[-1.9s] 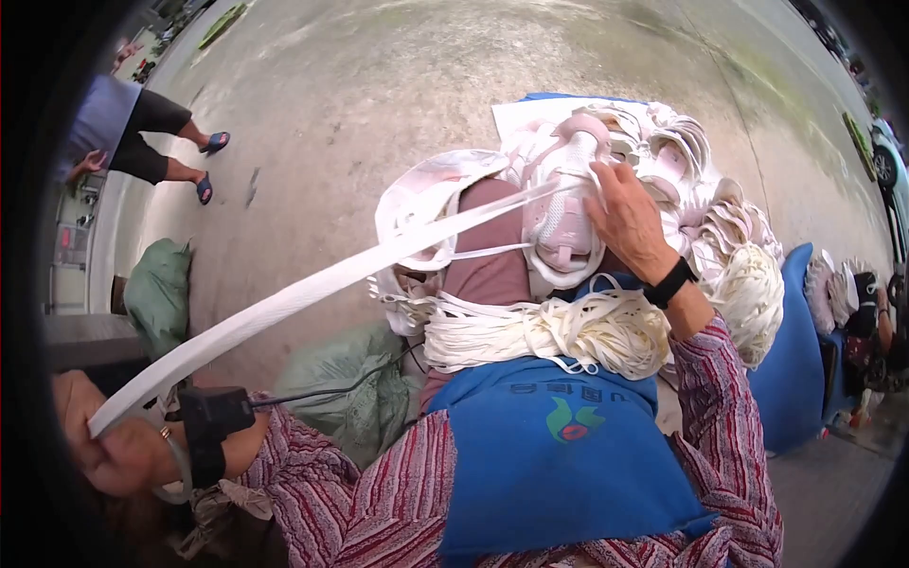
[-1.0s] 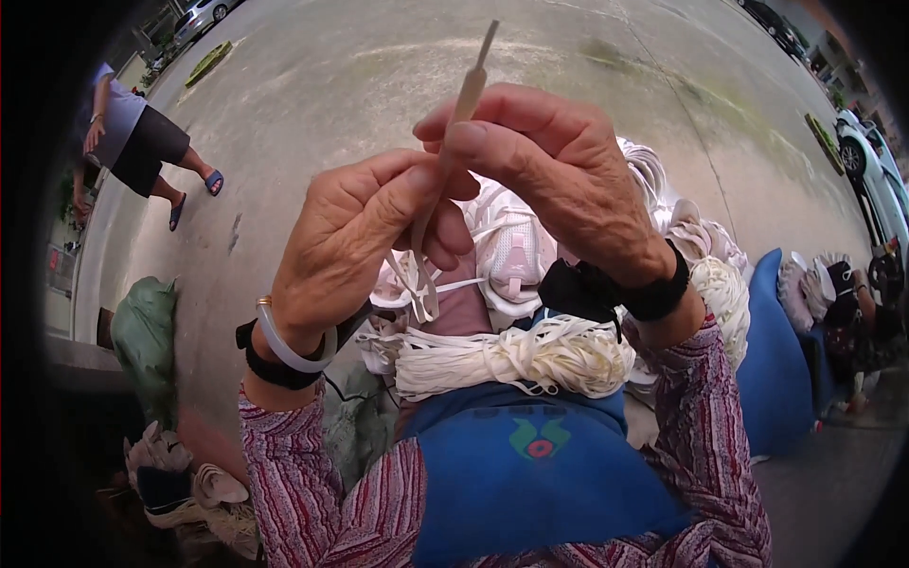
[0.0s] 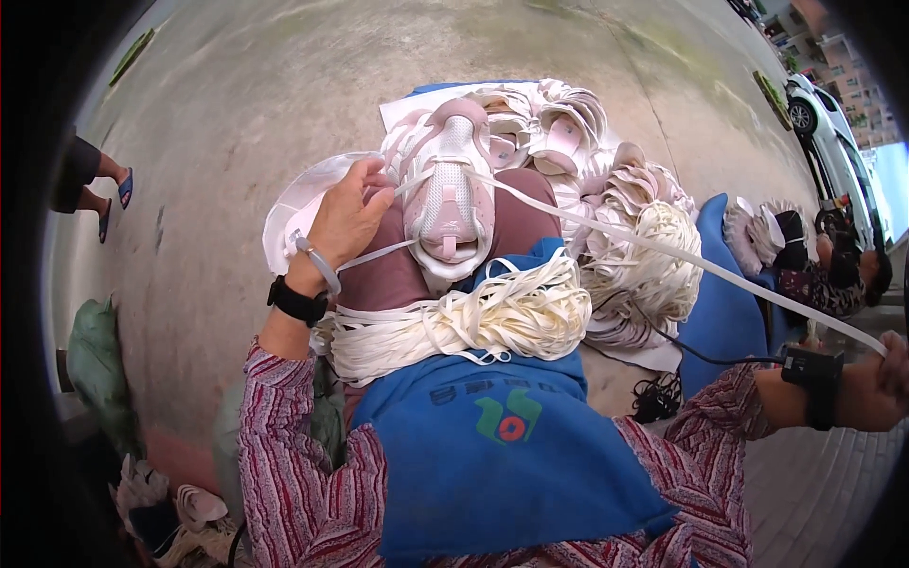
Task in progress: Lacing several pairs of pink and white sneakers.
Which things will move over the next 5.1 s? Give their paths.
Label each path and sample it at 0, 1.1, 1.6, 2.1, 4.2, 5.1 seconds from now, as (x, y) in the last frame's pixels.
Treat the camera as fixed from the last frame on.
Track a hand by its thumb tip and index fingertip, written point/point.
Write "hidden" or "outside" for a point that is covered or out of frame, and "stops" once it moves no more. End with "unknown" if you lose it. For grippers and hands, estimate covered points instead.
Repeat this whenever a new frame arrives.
white flat shoelace: (568, 216) (455, 171) (530, 224) (563, 257) (444, 164) (451, 165)
left hand: (382, 192)/(376, 168) (383, 331)/(374, 337) (261, 8)/(362, 39) (198, 92)/(225, 103) (410, 158)/(405, 156) (427, 239)/(399, 232)

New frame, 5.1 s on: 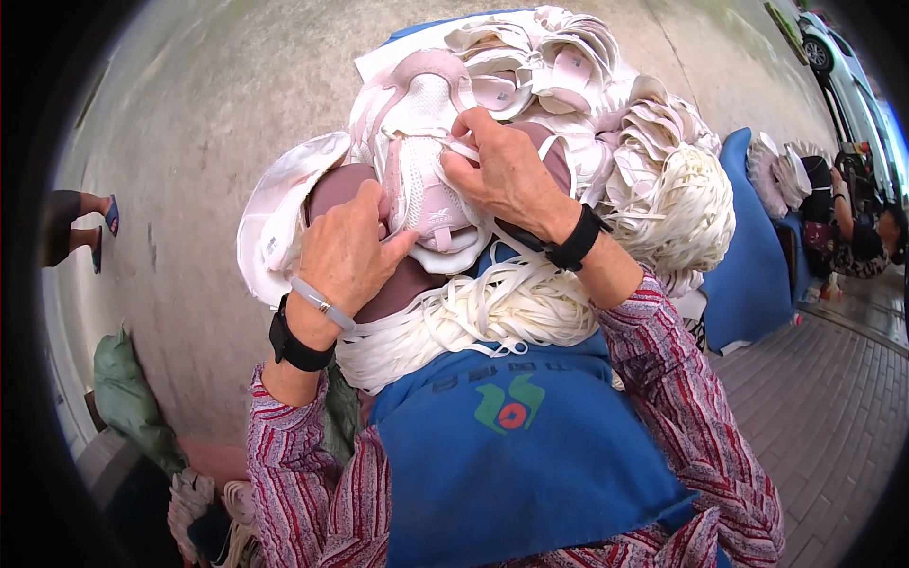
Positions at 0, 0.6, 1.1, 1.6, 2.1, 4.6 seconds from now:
white flat shoelace: (426, 136) (419, 175) (438, 174) (416, 214) (408, 212) (786, 369)
left hand: (411, 232)/(376, 230) (447, 287)/(433, 286) (389, 254)/(391, 256) (376, 130)/(445, 100) (369, 103)/(435, 85) (419, 133)/(444, 116)
right hand: (451, 157)/(464, 132) (448, 158)/(460, 138) (482, 150)/(476, 149) (436, 117)/(405, 119) (413, 149)/(391, 150) unknown

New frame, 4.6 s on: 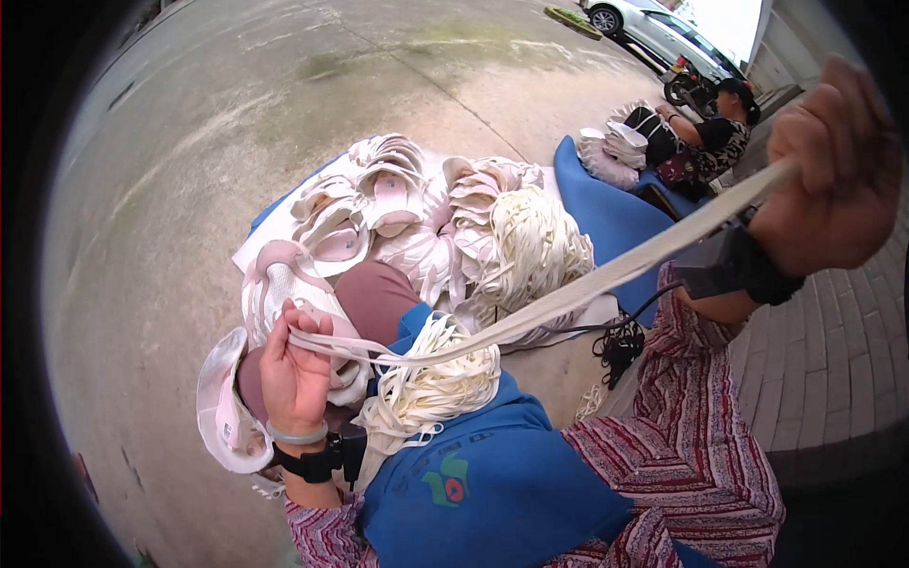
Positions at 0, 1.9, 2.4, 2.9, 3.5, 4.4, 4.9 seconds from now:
white flat shoelace: (497, 331) (598, 207) (327, 332) (247, 375) (279, 345) (291, 313) (296, 313)
pink and white sneaker upper: (295, 305) (295, 305) (295, 305) (295, 305) (305, 333) stops
left hand: (279, 320)/(288, 301) (231, 375)/(260, 395) unknown

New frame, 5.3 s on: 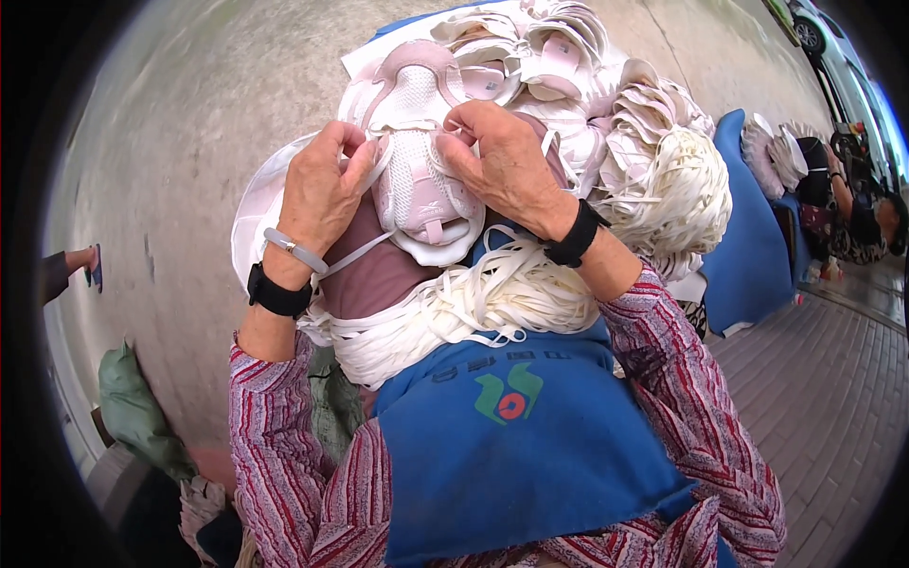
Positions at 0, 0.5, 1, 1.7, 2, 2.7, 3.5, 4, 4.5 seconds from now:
white flat shoelace: (412, 131) (407, 134) (411, 162) (407, 178) (492, 212) (591, 319) (439, 201) (421, 238) (431, 226)
left hand: (368, 149)/(358, 148) (420, 235)/(412, 234) (372, 196)/(379, 179) (442, 222)/(454, 225) (408, 263)/(409, 266) (418, 163)/(446, 161) (451, 221)/(475, 247) (417, 257)/(451, 287) (475, 291)/(485, 337)
right hand: (443, 145)/(454, 131) (443, 168)/(457, 136) (460, 163)/(455, 162) (446, 206)/(446, 198) (851, 176)/(822, 119) unknown

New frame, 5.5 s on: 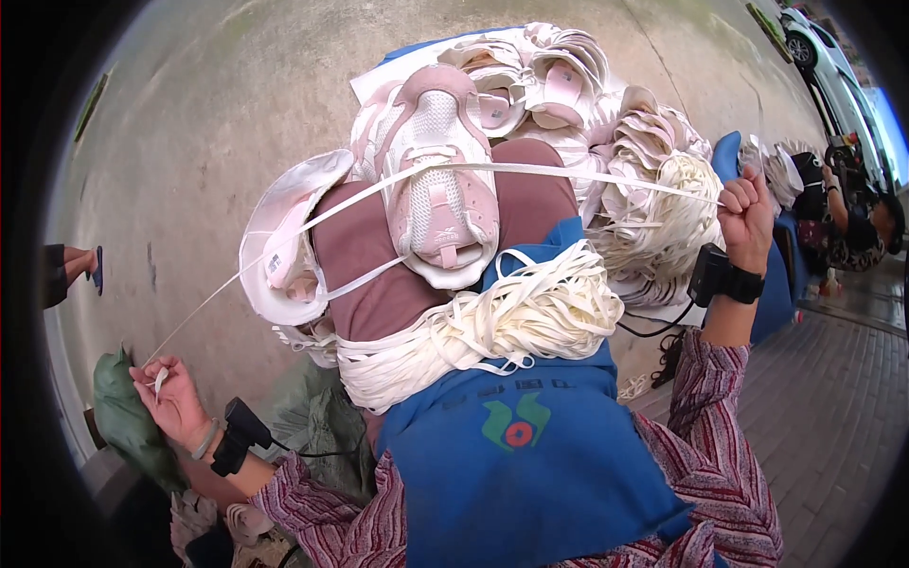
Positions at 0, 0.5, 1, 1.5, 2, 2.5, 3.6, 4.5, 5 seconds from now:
pink and white sneaker upper: (442, 176) (442, 176) (442, 176) (442, 176) (442, 176) (442, 176) (440, 179) (446, 171) (435, 158)
left hand: (138, 376)/(138, 367) (174, 295)/(186, 272) (376, 177)/(374, 183) (344, 180)/(343, 162) (384, 191)/(378, 195) (385, 171)/(383, 182) (400, 168)/(385, 157) (398, 189)/(409, 159) (416, 175)/(419, 170)
right hand: (760, 172)/(749, 168) (609, 139)/(584, 147) (501, 169)/(496, 156) (534, 191)/(524, 178) (521, 211)/(522, 193) (502, 179)/(500, 175) (477, 163)/(483, 166) (486, 183)/(483, 159) (462, 192)/(461, 178)

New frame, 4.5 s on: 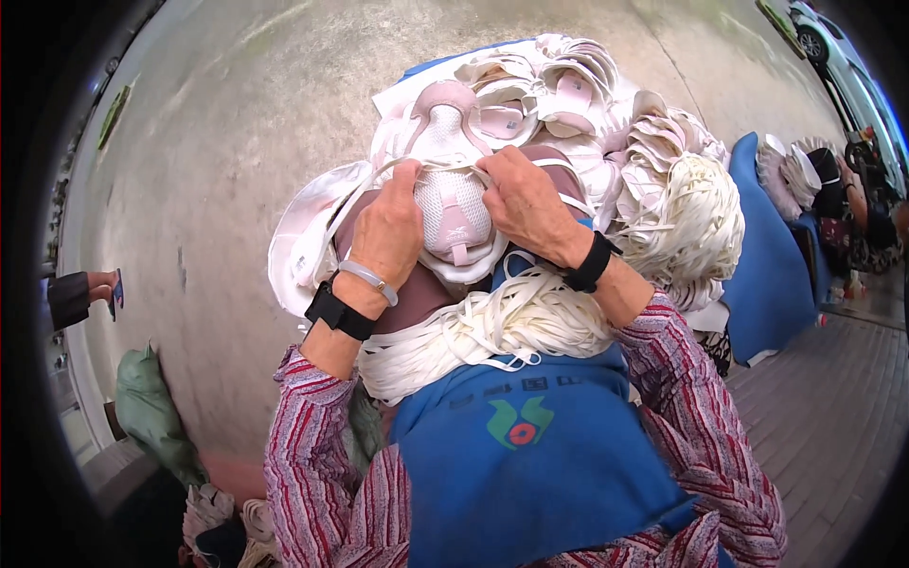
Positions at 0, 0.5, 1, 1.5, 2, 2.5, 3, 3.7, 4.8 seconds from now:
white flat shoelace: (452, 168) (442, 167) (427, 165) (432, 168) (444, 206) (502, 244) (465, 263) (446, 262) (428, 226)
left hand: (408, 199)/(418, 172) (425, 187)/(427, 181) (408, 192)/(399, 195) (403, 237)/(412, 241) (469, 203)/(500, 225) (599, 384)/(589, 393) (420, 187)/(414, 177) (388, 190)/(397, 220) (412, 249)/(417, 280)
right hand: (491, 192)/(487, 169) (469, 201)/(467, 188) (441, 187)/(446, 177) (438, 184)/(440, 191) (607, 321)/(596, 332) (500, 254)/(483, 275) (460, 301)/(463, 331) (441, 354)/(453, 365) (464, 179)/(472, 179)

